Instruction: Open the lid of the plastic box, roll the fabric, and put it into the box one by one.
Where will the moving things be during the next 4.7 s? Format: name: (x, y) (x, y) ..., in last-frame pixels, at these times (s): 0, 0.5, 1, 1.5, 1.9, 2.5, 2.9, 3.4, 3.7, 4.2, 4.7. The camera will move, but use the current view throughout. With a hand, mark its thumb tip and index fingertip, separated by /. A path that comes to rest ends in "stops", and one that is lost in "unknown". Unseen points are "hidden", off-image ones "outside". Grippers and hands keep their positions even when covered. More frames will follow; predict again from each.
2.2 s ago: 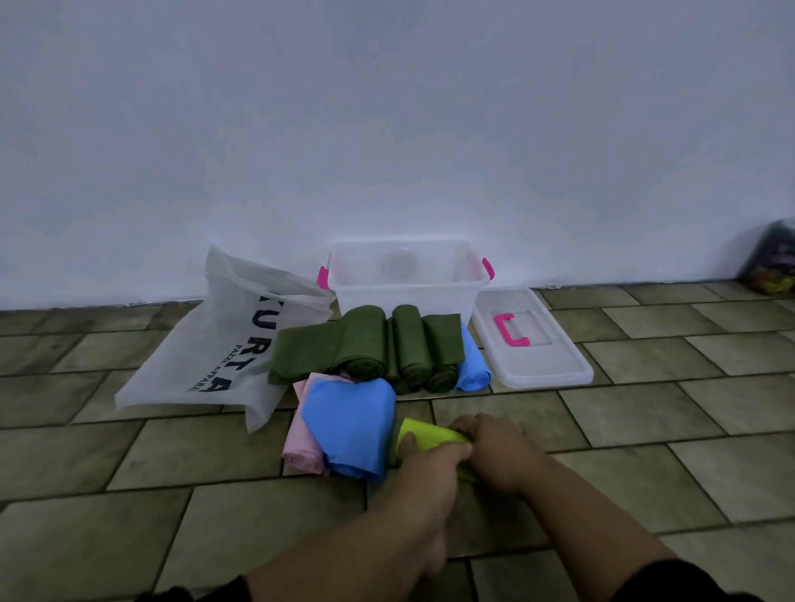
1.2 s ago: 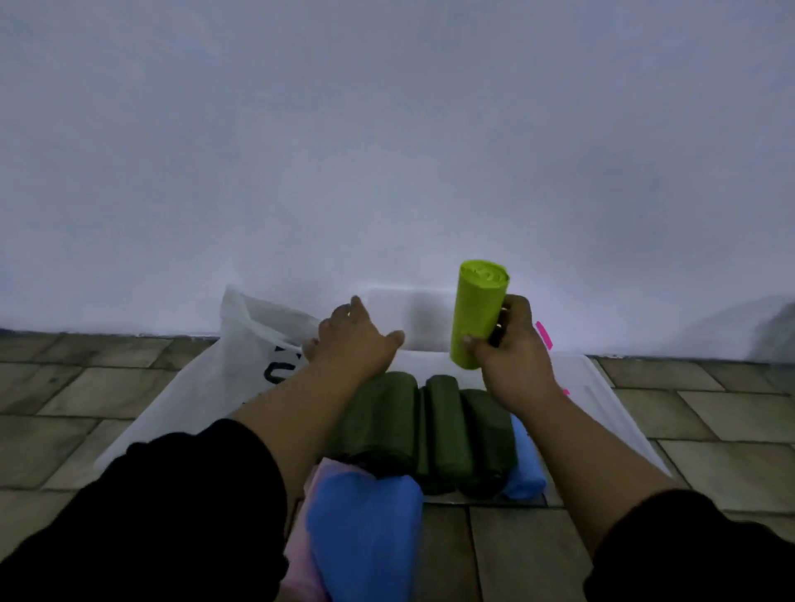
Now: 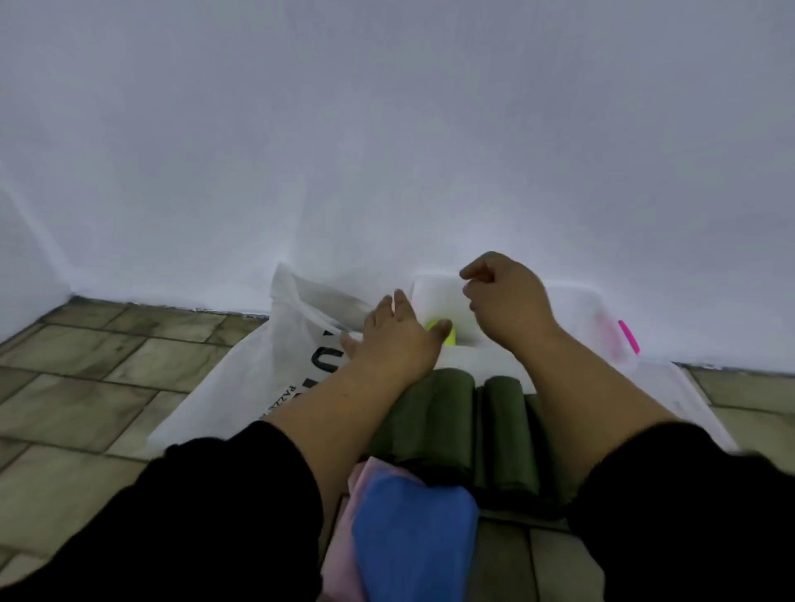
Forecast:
blue fabric roll: (416, 540) (407, 503) (485, 592) outside outside outside outside outside (490, 573) outside (559, 293)
left hand: (444, 319)/(398, 287) (461, 582)/(457, 492) (483, 583)/(470, 540) (508, 489)/(510, 495) (502, 510)/(497, 505) (508, 529)/(498, 519) outside/(506, 530) (495, 568)/(496, 532) (472, 565)/(444, 534) (523, 581)/(495, 536) (461, 333)/(410, 296)
right hand: (479, 283)/(461, 275) (488, 580)/(468, 567) outside/(487, 562) outside/(465, 596) outside/(474, 546) outside/(476, 592) outside/(501, 594) outside/(509, 578) (513, 585)/(523, 552) outside/(506, 592) (540, 318)/(567, 287)

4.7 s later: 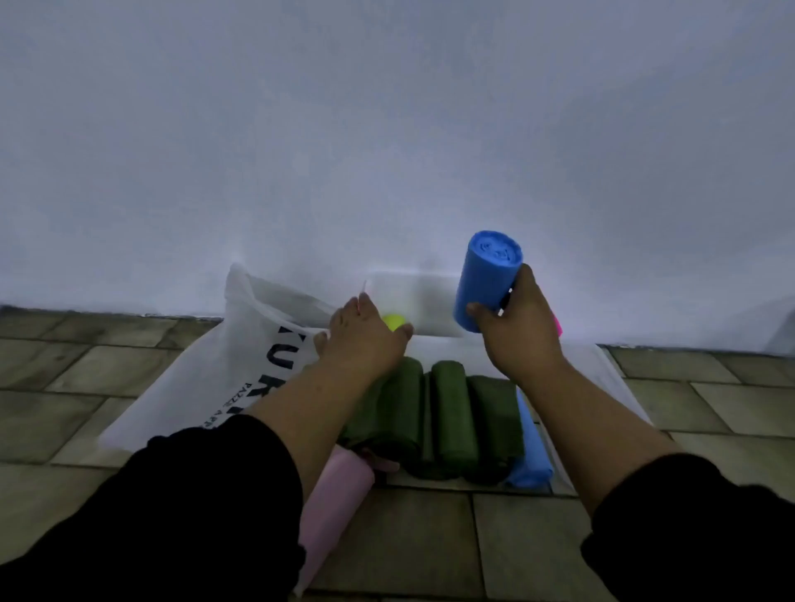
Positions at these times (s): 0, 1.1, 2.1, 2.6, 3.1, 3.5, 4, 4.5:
blue fabric roll: (486, 281) (419, 324) stops
pink fabric roll: (333, 509) (333, 509) (386, 550) (386, 566) outside outside outside (408, 585)
left hand: (407, 322)/(361, 291) (391, 347)/(375, 329) (378, 476)/(382, 471) (412, 502)/(402, 502) (403, 536)/(408, 498) outside/(446, 569) outside/(422, 568) (398, 601)/(410, 553)
right hand: (472, 304)/(493, 276) (439, 332)/(435, 334) (412, 584)/(388, 522) outside/(382, 521) outside/(387, 577) (458, 601)/(433, 595) outside outside/(417, 571)

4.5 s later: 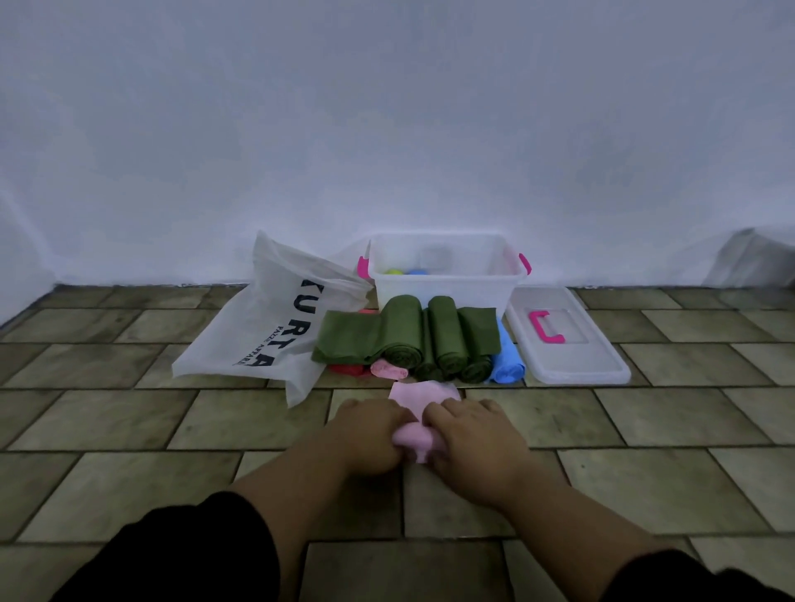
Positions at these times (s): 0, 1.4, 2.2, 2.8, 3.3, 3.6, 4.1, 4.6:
pink fabric roll: (420, 431) (430, 303) (432, 278) (438, 273) stops
blue fabric roll: (507, 357) (507, 357) (507, 357) (500, 339) (489, 427) (455, 439) (418, 430) (425, 442)
left hand: (413, 449)/(419, 424) (428, 270)/(410, 264) (415, 271)/(372, 249) (431, 348)/(425, 313) (459, 437)/(456, 422) (451, 429)/(461, 440) (387, 330)/(396, 333) (425, 376)/(443, 397)
right hand: (425, 452)/(425, 426) (424, 301)/(423, 282) (434, 290)/(436, 289) (490, 370)/(501, 341) (498, 455)/(510, 415) (439, 459)/(471, 419) (432, 437)/(423, 403) (407, 468)/(436, 409)

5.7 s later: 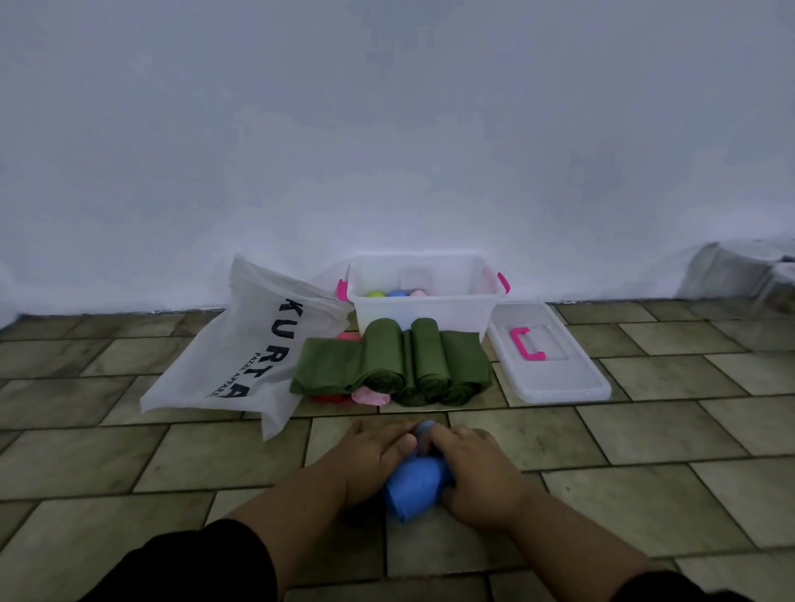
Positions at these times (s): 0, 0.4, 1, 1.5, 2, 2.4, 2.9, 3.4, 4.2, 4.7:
blue fabric roll: (417, 480) (423, 460) (414, 471) (421, 414) (447, 281) (433, 298) stops
dark green fabric roll: (430, 356) (430, 356) (430, 356) (430, 356) (430, 356) (430, 356) (430, 356) (430, 356) (468, 402) (452, 411)
dark green fabric roll: (465, 366) (465, 366) (465, 366) (465, 366) (465, 366) (465, 366) (465, 366) (474, 379) (494, 390) (494, 390)
left hand: (411, 434)/(421, 417) (421, 474)/(411, 438) (410, 435)/(378, 427) (417, 376)/(396, 351) (390, 290)/(346, 273) (390, 291)/(349, 272) (395, 294)/(367, 271) (408, 478)/(406, 436) (452, 405)/(459, 391) (481, 462)/(463, 438)
right hand: (439, 486)/(421, 449) (438, 455)/(424, 434) (415, 475)/(426, 456) (417, 421)/(430, 398) (446, 279)/(458, 267) (434, 309)/(438, 302) (454, 336)/(464, 331) (462, 395)/(473, 352) (464, 436)/(471, 402) (490, 439)/(485, 430)

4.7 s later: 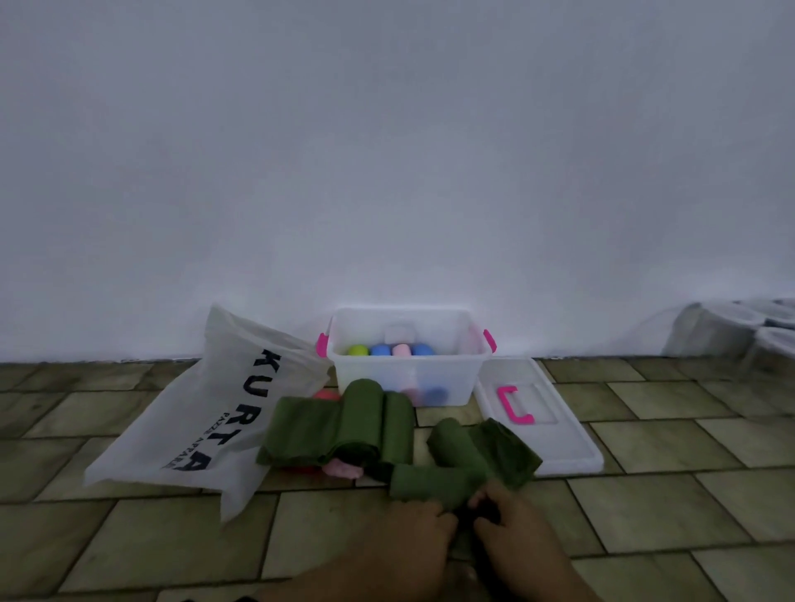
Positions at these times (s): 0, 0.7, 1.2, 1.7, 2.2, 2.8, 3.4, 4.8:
dark green fabric roll: (435, 487) (400, 567) (409, 564) (412, 544) (391, 585) (398, 462) (431, 343) (434, 359)
dark green fabric roll: (478, 452) (478, 452) (478, 452) (478, 452) (478, 452) (478, 452) (478, 452) (381, 558)
left hand: (466, 552)/(447, 520) (400, 529)/(403, 508) outside/(416, 554) (381, 518)/(362, 493) (398, 530)/(395, 530) (420, 429)/(401, 405) (381, 345)/(360, 324) (415, 485)/(414, 488)
right hand: (476, 524)/(470, 514) outside/(411, 563) (417, 600)/(418, 554) (426, 565)/(434, 537) (400, 593)/outside (404, 470)/(392, 430) (433, 347)/(446, 340) (381, 591)/(361, 519)

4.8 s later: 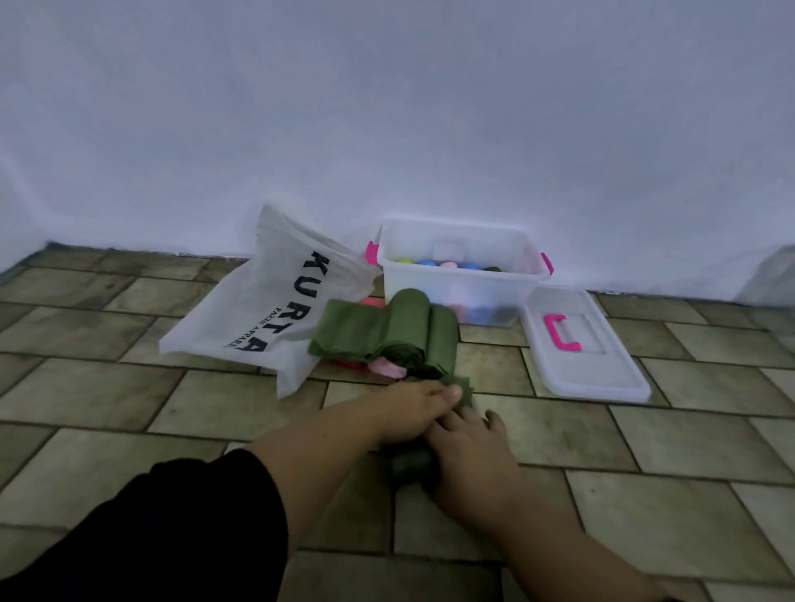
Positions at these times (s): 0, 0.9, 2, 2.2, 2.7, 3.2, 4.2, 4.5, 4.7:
dark green fabric roll: (420, 447) (432, 443) (460, 447) (457, 437) (460, 437) (445, 451) (462, 237) (403, 255) (403, 256)
left hand: (462, 386)/(458, 392) (457, 415)/(457, 418) (461, 516)/(467, 469) (457, 460)/(458, 431) (458, 454)/(459, 423) (458, 409)/(438, 407) (415, 262)/(382, 236) stops
right hand: (421, 470)/(406, 411) (392, 506)/(425, 433) (488, 437)/(468, 422) (482, 426)/(467, 417) (462, 458)/(466, 425) (460, 444)/(464, 451) (454, 234)/(467, 234) (401, 264)/(416, 269) (402, 267)/(419, 263)

